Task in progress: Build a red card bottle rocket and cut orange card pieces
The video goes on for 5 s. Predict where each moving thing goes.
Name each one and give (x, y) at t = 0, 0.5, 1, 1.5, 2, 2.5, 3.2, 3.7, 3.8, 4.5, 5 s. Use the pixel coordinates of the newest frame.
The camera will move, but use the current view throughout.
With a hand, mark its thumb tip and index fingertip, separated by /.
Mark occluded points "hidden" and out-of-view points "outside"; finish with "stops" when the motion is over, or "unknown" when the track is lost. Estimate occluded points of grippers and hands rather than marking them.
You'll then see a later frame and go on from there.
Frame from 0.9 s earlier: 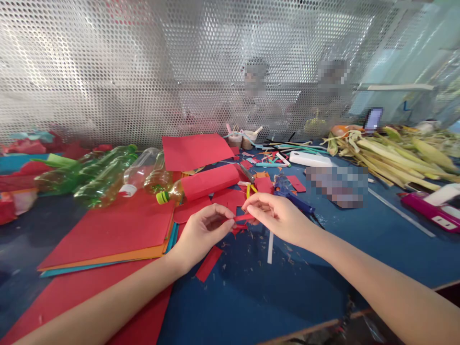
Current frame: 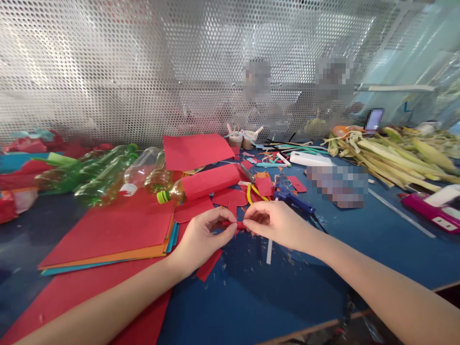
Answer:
narrow folded red card strip: (240, 225) (243, 224) (240, 225) (241, 225) (245, 206) (239, 209) (234, 217) (239, 218) (238, 217) (241, 221) (239, 217)
narrow folded red card strip: (240, 227) (242, 227) (239, 227) (241, 227) (236, 228) (237, 225) (231, 225) (227, 225) stops
rounded red card fin: (193, 210) (193, 210) (193, 210) (193, 210) (193, 210) (193, 210) (193, 210) (193, 210) (195, 211) (207, 216) (218, 220)
left hand: (235, 226)/(235, 226) (234, 225)/(233, 224) (237, 228)/(236, 224) (237, 228)/(238, 223) (232, 231)/(235, 228) (233, 227)/(236, 227) (226, 218)/(228, 213) (226, 213)/(226, 213) (212, 203)/(217, 202) (212, 206)/(214, 208) (219, 202)/(218, 201)
right hand: (244, 224)/(245, 227) (254, 229)/(244, 224) (245, 225)/(247, 227) (249, 229)/(248, 228) (254, 208)/(251, 208) (248, 214)/(245, 214) (245, 223)/(241, 219) (245, 227)/(246, 220) (244, 223)/(246, 219) (239, 226)/(238, 225) (247, 219)/(246, 217)

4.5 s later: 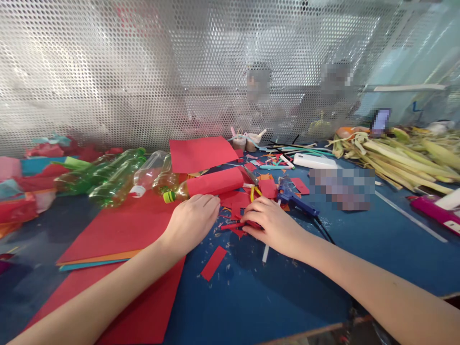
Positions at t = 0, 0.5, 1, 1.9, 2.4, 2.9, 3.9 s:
narrow folded red card strip: (244, 222) (242, 218) (237, 207) (239, 211) (239, 213) (242, 220) (243, 205)
rounded red card fin: (212, 217) (222, 220) (235, 232) (238, 233) (241, 238) (242, 236) (253, 231)
left hand: (216, 207)/(218, 210) (223, 203)/(222, 202) (238, 215)/(236, 209) (235, 215)/(234, 213) (226, 224)/(235, 224) (226, 241)/(231, 246) (224, 202)/(232, 208)
right hand: (242, 227)/(241, 226) (250, 220)/(249, 218) (253, 208)/(247, 209) (250, 214)/(246, 214) (255, 217)/(247, 221) (250, 228)/(248, 224) (252, 207)/(253, 205)

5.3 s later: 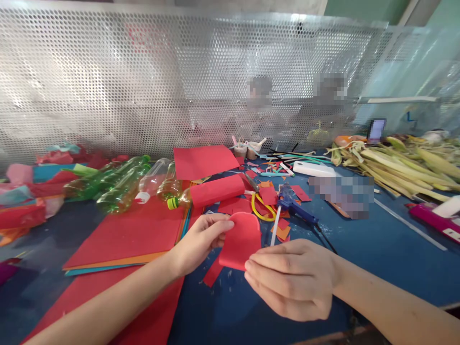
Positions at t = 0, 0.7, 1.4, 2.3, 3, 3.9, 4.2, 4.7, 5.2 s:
narrow folded red card strip: hidden (240, 219) (236, 213) (232, 208) (228, 210) stops
rounded red card fin: (240, 241) (247, 242) (239, 233) (240, 225) (240, 228) (241, 230) (239, 231) (240, 231) (241, 227)
blue hot glue gun with white glue stick: (294, 207) (294, 207) (289, 201) (291, 181) (263, 219) (257, 221) (255, 225) (256, 225) (260, 217)
left hand: (238, 223)/(225, 234) (240, 227)/(244, 218) (235, 214)/(236, 211) (232, 213)/(233, 210) (232, 214)/(232, 209) stops
right hand: (253, 286)/(253, 289) (250, 221)/(251, 218) (285, 201)/(290, 202) (284, 189)/(290, 185) (253, 229)/(260, 243) (248, 229)/(251, 235) (245, 233)/(249, 241) (247, 233)/(269, 249) (252, 225)/(275, 249)

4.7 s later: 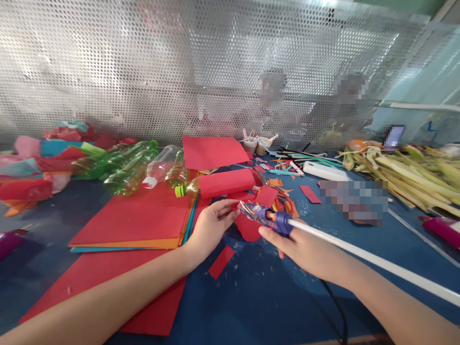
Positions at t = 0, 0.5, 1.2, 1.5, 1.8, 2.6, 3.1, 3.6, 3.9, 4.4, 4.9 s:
narrow folded red card strip: (236, 206) (237, 203) (239, 203) (240, 203) (243, 204) (255, 216) stops
rounded red card fin: (248, 225) (249, 221) (247, 219) (247, 219) (249, 221) (266, 240) (261, 236) (260, 238) (265, 248) (266, 245) (257, 237)
blue hot glue gun with white glue stick: (272, 220) (276, 213) (282, 205) (305, 197) (305, 207) (336, 216) stops
left hand: (240, 212)/(241, 205) (239, 210)/(240, 204) (238, 209)/(237, 200) (239, 208)/(238, 200) (242, 209)/(239, 201) (255, 226)/(258, 214) (251, 220)/(257, 215) (248, 218)/(251, 212) (249, 219)/(248, 222) (250, 221)/(249, 221) (248, 218)/(248, 219)
right hand: (260, 228)/(280, 246) (265, 221)/(287, 248) (272, 212)/(282, 235) (293, 205)/(296, 201) (310, 215)/(309, 206) (272, 215)/(269, 218) (269, 217)/(269, 212) (266, 219)/(262, 217) (270, 218)/(265, 219) (269, 217)/(265, 217) (266, 220)/(258, 218)

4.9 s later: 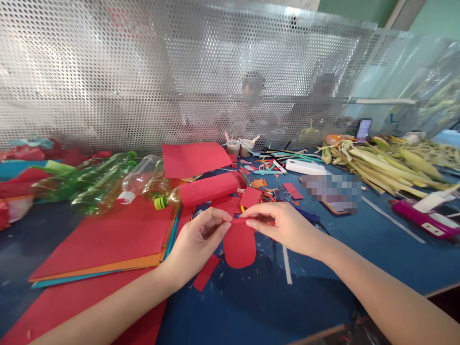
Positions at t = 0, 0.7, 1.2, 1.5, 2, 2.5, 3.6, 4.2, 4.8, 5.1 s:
narrow folded red card strip: (238, 220) (234, 218) (234, 218) (226, 211) (227, 210) (222, 208) (219, 215) (220, 214) stops
rounded red card fin: (239, 243) (237, 240) (238, 242) (232, 231) (233, 231) (231, 227) (233, 234) (234, 234) (235, 232) (235, 230)
blue hot glue gun with white glue stick: (308, 216) (308, 216) (308, 216) (288, 205) (291, 194) (261, 212) (248, 226) (250, 224) (253, 223) (258, 218)
left hand: (229, 225)/(230, 225) (232, 224)/(230, 218) (231, 220)/(228, 217) (224, 214)/(221, 212) (223, 213)/(222, 211) (220, 212)/(221, 208) (225, 218)/(219, 214) stops
right hand: (247, 224)/(240, 223) (246, 221)/(239, 219) (268, 196)/(265, 197) (291, 210)/(289, 207) (292, 201)/(289, 196) (253, 221)/(268, 236) (241, 234)/(239, 225) (241, 233)/(242, 229) (245, 231)/(247, 232) (250, 226)/(251, 226)

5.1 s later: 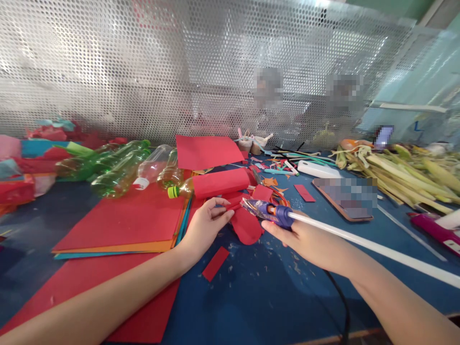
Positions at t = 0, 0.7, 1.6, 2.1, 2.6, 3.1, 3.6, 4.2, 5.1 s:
narrow folded red card strip: (234, 206) (236, 205) (231, 208) (236, 205) (237, 205) (238, 206) (248, 211) (253, 214) (250, 217)
rounded red card fin: (246, 224) (246, 223) (244, 228) (246, 223) (245, 223) (244, 225) (252, 232) (258, 239) (262, 245)
blue hot glue gun with white glue stick: (275, 215) (279, 210) (267, 219) (278, 210) (294, 193) (299, 202) (300, 199) (300, 199) hidden
left hand: (236, 211)/(229, 207) (235, 212)/(229, 207) (235, 212)/(230, 208) (235, 211)/(229, 207) (236, 210)/(229, 207) (236, 210)/(230, 208) (244, 216)/(238, 214) (247, 219)/(244, 215) (247, 225)/(246, 219)
right hand: (264, 222)/(262, 222) (267, 217)/(273, 231) (256, 228)/(254, 228) (266, 217)/(268, 226) (283, 200)/(290, 202) (299, 211)/(296, 199) (263, 219)/(256, 199) (265, 217)/(261, 216) (265, 218)/(263, 217)

